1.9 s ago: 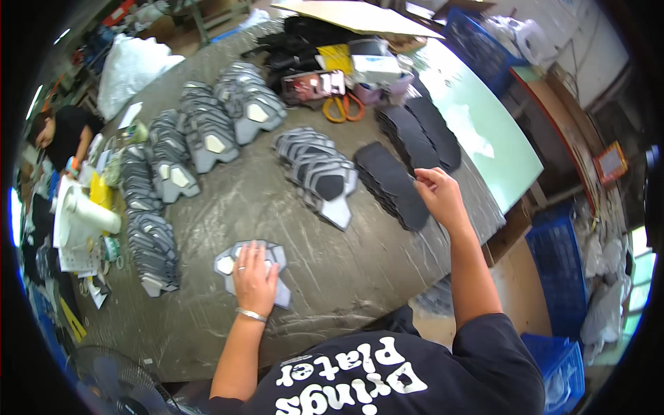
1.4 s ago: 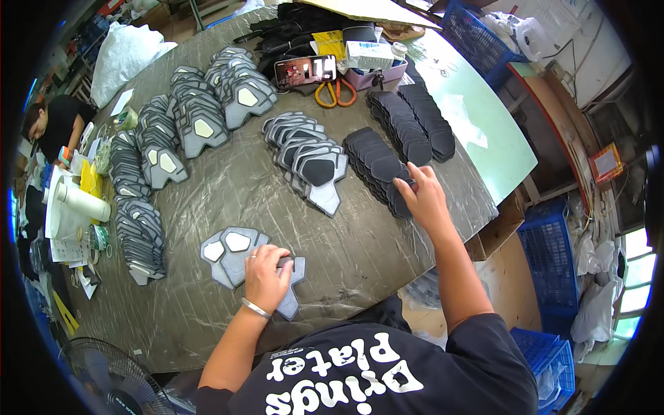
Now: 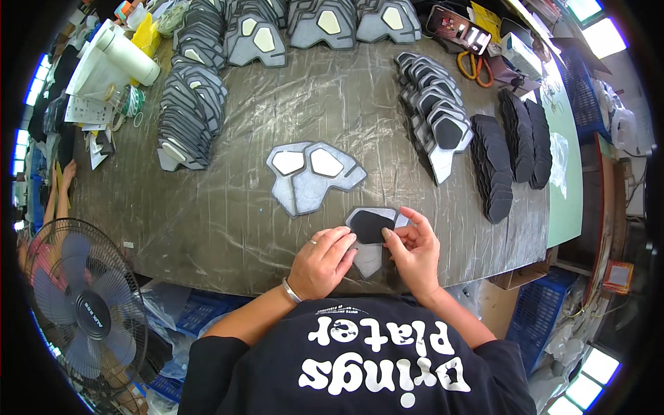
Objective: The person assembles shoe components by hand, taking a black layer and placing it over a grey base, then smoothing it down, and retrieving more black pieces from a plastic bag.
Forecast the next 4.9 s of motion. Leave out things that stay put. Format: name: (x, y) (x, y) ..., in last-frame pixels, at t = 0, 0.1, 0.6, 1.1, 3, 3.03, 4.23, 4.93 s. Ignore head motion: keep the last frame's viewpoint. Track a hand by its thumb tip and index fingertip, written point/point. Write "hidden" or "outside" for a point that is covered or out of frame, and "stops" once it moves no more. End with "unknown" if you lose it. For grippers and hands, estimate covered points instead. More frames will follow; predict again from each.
grey shoe base piece: (370, 243) (370, 242) (371, 242) (370, 240) (367, 243) (369, 242) (452, 148) (452, 148)
grey shoe base piece: (323, 176) (323, 176) (323, 176) (323, 176) (323, 176) (323, 176) (361, 221) (362, 222)
grey shoe base piece: (286, 175) (286, 175) (286, 175) (286, 175) (286, 175) (286, 175) (314, 211) (323, 217)
black layer piece: (370, 226) (370, 225) (370, 225) (368, 224) (368, 223) (369, 224) (453, 137) (453, 137)
black layer piece: hidden hidden hidden hidden hidden hidden (489, 152) (416, 208)
left hand: (351, 252)/(352, 236) (352, 252)/(354, 235) (352, 253)/(357, 238) (350, 252)/(357, 235) (356, 266)/(352, 220) (356, 266)/(350, 220) (357, 243)/(341, 195) (356, 262)/(348, 228)
right hand: (386, 232)/(399, 211) (385, 233)/(398, 210) (386, 231)/(399, 207) (383, 228)/(395, 208) (370, 232)/(373, 203) (374, 230)/(376, 202) (499, 155)/(502, 158) (430, 214)/(434, 214)

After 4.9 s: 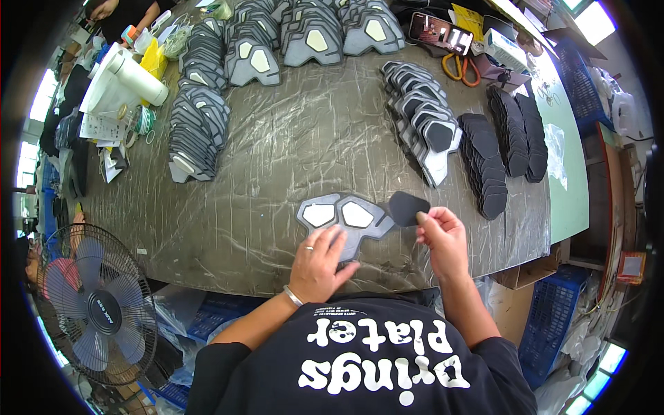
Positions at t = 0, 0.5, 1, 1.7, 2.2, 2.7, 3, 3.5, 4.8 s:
grey shoe base piece: (355, 224) (364, 228) (364, 226) (366, 224) (370, 224) (369, 227) (366, 225) (364, 224) (427, 151)
grey shoe base piece: (317, 220) (318, 218) (318, 218) (317, 219) (316, 221) (315, 220) (312, 217) (317, 217) (323, 254)
black layer piece: (408, 209) (365, 217) (365, 214) (367, 214) (367, 213) (364, 214) (366, 213) (362, 212) (433, 141)
left hand: (353, 264)/(343, 231) (349, 247)/(345, 221) (349, 248)/(351, 225) (359, 245)/(363, 215) (360, 246)/(364, 212) (357, 246)/(359, 209) (361, 247)/(358, 207) (352, 261)/(352, 223) (427, 156)/(434, 123)
right hand: (422, 214)/(427, 214) (383, 220)/(411, 181) (380, 222)/(403, 185) (378, 222)/(394, 190) (382, 228)/(387, 209) (367, 250)/(370, 214) (369, 260)/(371, 222) (363, 263)/(369, 225) (482, 144)/(487, 143)

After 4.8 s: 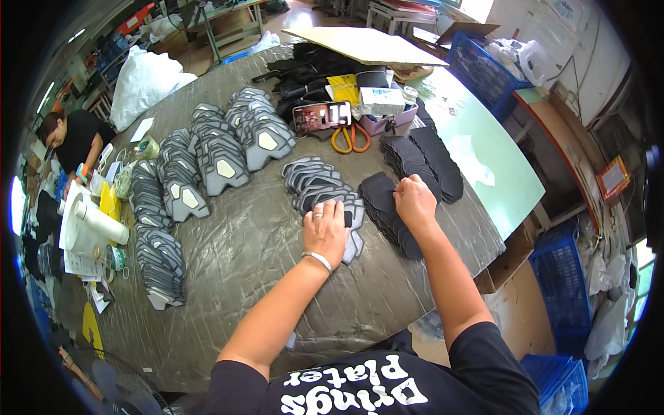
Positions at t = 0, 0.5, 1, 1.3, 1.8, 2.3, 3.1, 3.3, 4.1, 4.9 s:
grey shoe base piece: (290, 340) (290, 340) (296, 315) (302, 314) (319, 314) (318, 314) (318, 312) (318, 313) (316, 316) (318, 326)
black layer piece: (388, 199) (405, 196) (307, 299) (305, 293) (307, 306) (300, 305) (301, 302) (301, 302) (305, 306) (309, 317)
left hand: (347, 230)/(341, 201) (285, 295)/(255, 262) (313, 332)/(276, 306) (312, 354)/(297, 328) (324, 343)/(312, 325) (325, 343)/(309, 317) (327, 332)/(310, 308) (327, 334)/(307, 307) (317, 339)/(307, 313) (313, 330)/(293, 306)
right hand: (393, 195)/(398, 192) (421, 200)/(420, 200) (322, 293)/(331, 256) (323, 290)/(333, 261) (325, 298)/(325, 264) (322, 297)/(323, 264) (324, 316)/(314, 292) (325, 325)/(312, 298) (335, 328)/(320, 311) (324, 313)/(315, 291)

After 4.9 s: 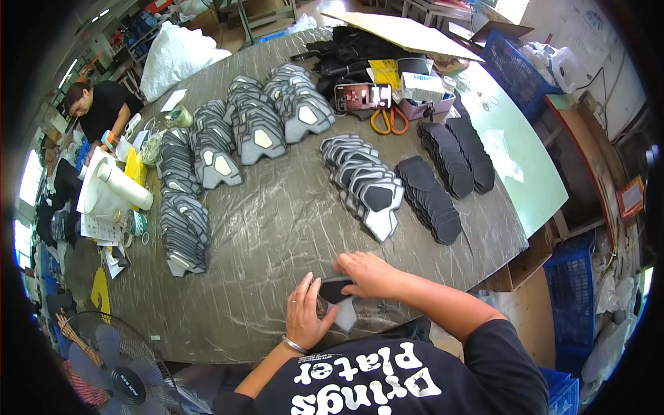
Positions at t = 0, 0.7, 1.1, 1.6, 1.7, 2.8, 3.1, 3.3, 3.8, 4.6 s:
grey shoe base piece: (341, 301) (373, 223) (356, 223) (338, 232) (340, 228) (344, 222) stops
black layer piece: (335, 290) (374, 208) (355, 210) (338, 215) (341, 213) stops
stack of grey-and-black shoe pieces: (360, 178) (358, 181) (344, 187) (330, 188) stops
stack of grey shoe bases: (185, 232) (185, 232) (185, 232) (185, 232) (185, 232) (215, 246) (257, 242) (256, 244) (257, 247) (262, 224)
left hand: (335, 306)/(318, 279) (344, 137)/(325, 137) (339, 147)/(333, 151) (297, 143)/(294, 140) (293, 157)/(282, 147) (192, 228)/(186, 224) (231, 219)/(218, 218) (227, 219)/(212, 218) (215, 205)/(210, 199) (254, 217)/(238, 188)
right hand: (348, 289)/(341, 265) (379, 223)/(379, 186) (361, 223)/(353, 187) (353, 226)/(338, 192) (357, 226)/(345, 190) (208, 220)/(220, 201) (251, 208)/(260, 194) (250, 207)/(259, 192) (261, 254)/(272, 203) (287, 271)/(290, 213)

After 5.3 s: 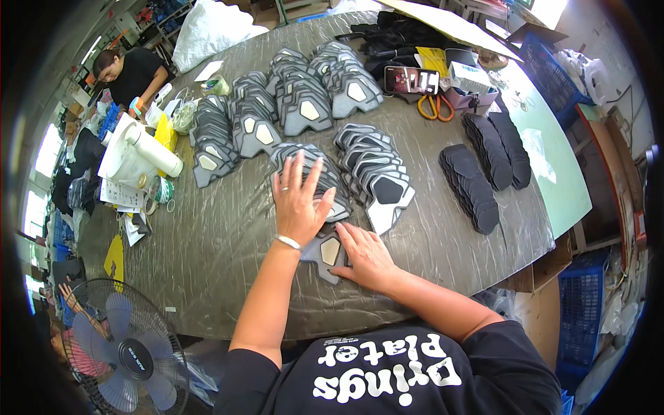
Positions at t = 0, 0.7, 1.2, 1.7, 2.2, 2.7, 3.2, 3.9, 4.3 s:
stack of grey shoe bases: (316, 205) (311, 199) (304, 190) (312, 201) (312, 193) (313, 209) stops
clear plastic bag: (538, 156) (538, 156) (538, 156) (538, 156) (538, 156) (530, 176) (624, 171) (615, 281) (575, 316)
left hand: (327, 189)/(312, 160) (325, 197)/(309, 167) (337, 239)/(294, 182) (343, 267)/(300, 209) (346, 272)/(303, 216) (377, 239)/(360, 192) (501, 238)/(495, 174) (577, 286)/(578, 281) (588, 282)/(595, 275)
right hand: (335, 271)/(339, 224) (344, 242)/(330, 212) (317, 199)/(326, 158) (304, 221)/(320, 179) (310, 246)/(315, 201) (533, 159)/(538, 156) (637, 179)/(633, 177) (615, 309)/(619, 309) (582, 324)/(595, 317)

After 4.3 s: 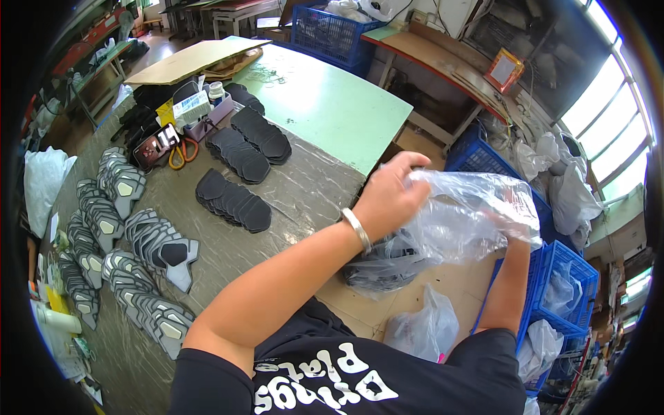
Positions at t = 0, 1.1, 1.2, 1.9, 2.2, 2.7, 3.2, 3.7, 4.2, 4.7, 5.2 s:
clear plastic bag: (462, 218) (117, 394) (120, 403) (117, 369) (116, 370) (112, 369) (109, 371) (112, 377) (138, 374) (145, 381) (157, 372)
bunch of grey-and-black shoe pieces: hidden hidden hidden hidden hidden (180, 257) (194, 254) (113, 355) (125, 365) (116, 372) (110, 347)
right hand: (488, 211)/(500, 194) (194, 251)/(156, 211) (194, 250)/(155, 210) (191, 252)/(155, 214) (195, 254)/(153, 227) (194, 259)/(172, 236) (205, 255)/(187, 231) (107, 347)/(110, 343) (126, 372)/(117, 345) (127, 376)/(106, 354) (117, 352)/(102, 331)

